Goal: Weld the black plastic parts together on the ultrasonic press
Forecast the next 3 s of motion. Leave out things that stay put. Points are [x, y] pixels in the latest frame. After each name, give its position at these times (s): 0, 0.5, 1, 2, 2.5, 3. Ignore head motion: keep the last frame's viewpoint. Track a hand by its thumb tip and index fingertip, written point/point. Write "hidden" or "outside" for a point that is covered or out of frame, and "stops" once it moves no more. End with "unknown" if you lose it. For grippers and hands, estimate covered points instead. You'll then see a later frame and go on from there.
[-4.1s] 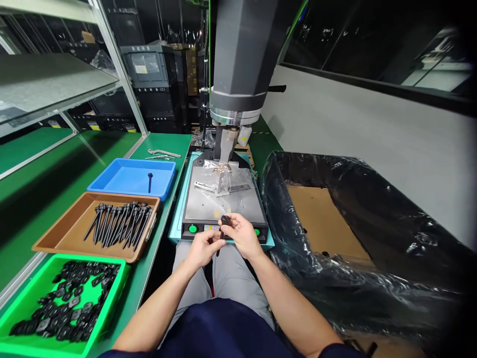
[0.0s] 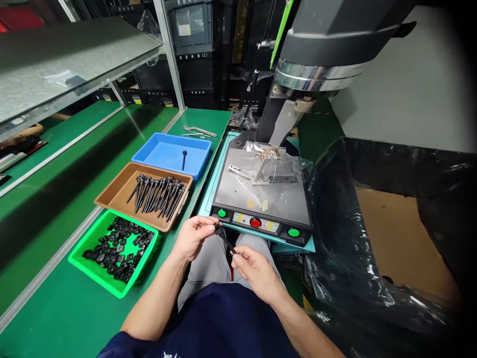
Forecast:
black plastic rod with head: [228, 245] [232, 244] [238, 241] [268, 248] [250, 250] hidden
small black plastic cap: [218, 227] [224, 225] [231, 224] [233, 187] hidden hidden
left hand: [215, 228]/[212, 224] [221, 225]/[218, 223] [229, 232]/[228, 223] [244, 187]/[240, 179] [252, 174]/[245, 178] [261, 172]/[260, 175]
right hand: [234, 254]/[232, 259] [237, 252]/[233, 259] [242, 250]/[236, 254] [275, 226]/[269, 220] [250, 223]/[243, 221] [254, 180]/[252, 175]

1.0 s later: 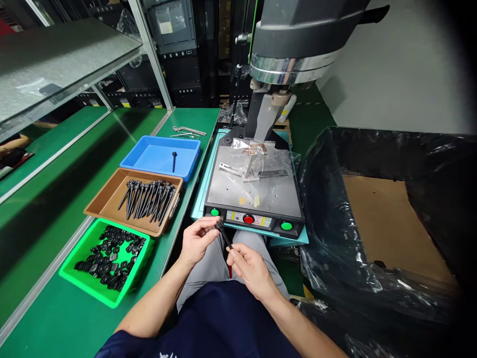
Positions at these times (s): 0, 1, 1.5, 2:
black plastic rod with head: [227, 242] [258, 245] [241, 249] hidden
small black plastic cap: [219, 225] [222, 187] hidden hidden
left hand: [217, 233]/[216, 224] [233, 186]/[228, 178] [239, 172]/[233, 177] [246, 170]/[245, 173]
right hand: [231, 250]/[227, 255] [263, 223]/[259, 217] [239, 222]/[234, 220] [241, 178]/[240, 173]

